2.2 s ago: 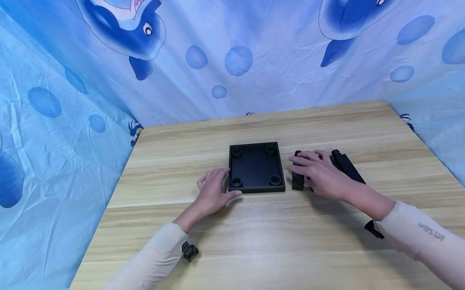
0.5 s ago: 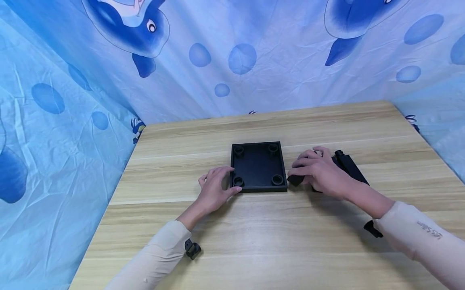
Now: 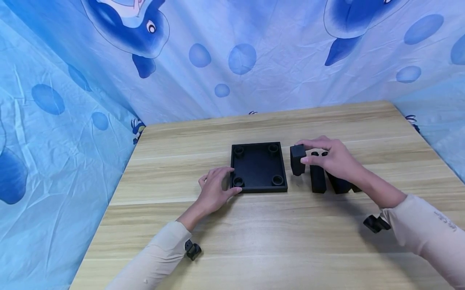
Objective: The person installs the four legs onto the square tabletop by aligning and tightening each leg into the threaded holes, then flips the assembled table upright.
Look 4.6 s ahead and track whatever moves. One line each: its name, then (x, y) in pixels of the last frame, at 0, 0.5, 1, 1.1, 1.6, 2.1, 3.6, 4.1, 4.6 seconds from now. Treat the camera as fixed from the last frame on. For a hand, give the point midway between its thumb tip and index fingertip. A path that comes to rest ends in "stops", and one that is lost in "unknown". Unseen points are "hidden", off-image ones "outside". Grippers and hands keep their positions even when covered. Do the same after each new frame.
black square table leg: (298, 160) (296, 153) (290, 146) (288, 145) (282, 143) (269, 142) (237, 141) stops
right hand: (296, 152) (295, 144) (289, 136) (287, 135) (281, 133) (267, 132) (234, 130) (233, 129) (227, 128)

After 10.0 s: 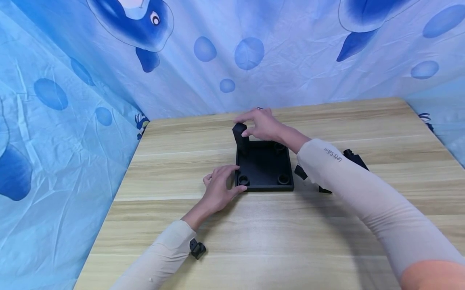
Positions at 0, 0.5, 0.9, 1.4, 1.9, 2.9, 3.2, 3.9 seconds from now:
right hand: (233, 127) (237, 131) (235, 131) (232, 131) (231, 130) (231, 130) (232, 128) (269, 143)

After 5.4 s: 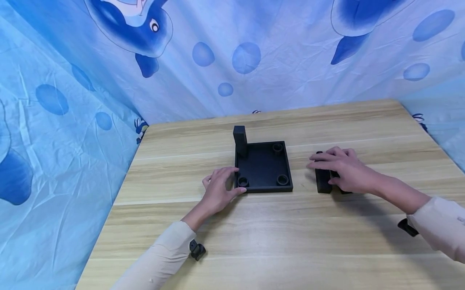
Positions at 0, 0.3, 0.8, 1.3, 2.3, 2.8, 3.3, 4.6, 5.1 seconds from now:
black square table leg: (323, 173) (323, 173) (322, 173) (320, 172) (313, 160) (304, 149) (296, 142) (281, 135) (279, 137)
right hand: (316, 174) (321, 183) (323, 187) (318, 184) (311, 155) (303, 143) (295, 133) (282, 123) (278, 125)

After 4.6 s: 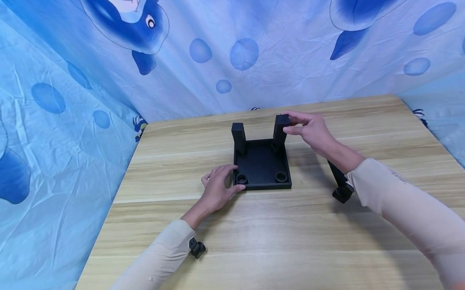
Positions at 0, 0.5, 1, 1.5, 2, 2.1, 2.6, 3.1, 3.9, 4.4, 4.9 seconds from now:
right hand: (280, 120) (277, 123) (275, 122) (272, 125) (272, 126) (272, 124) (270, 123) (271, 125) (274, 122) stops

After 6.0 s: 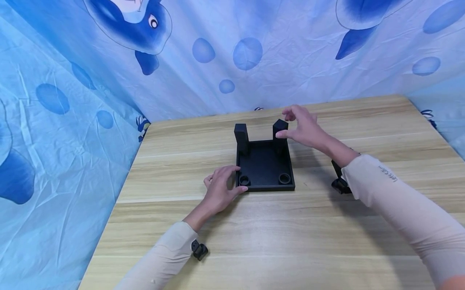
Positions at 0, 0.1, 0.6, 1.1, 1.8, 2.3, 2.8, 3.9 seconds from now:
right hand: (277, 124) (276, 121) (278, 125) (279, 127) (275, 124) (275, 124) (275, 124) (294, 130)

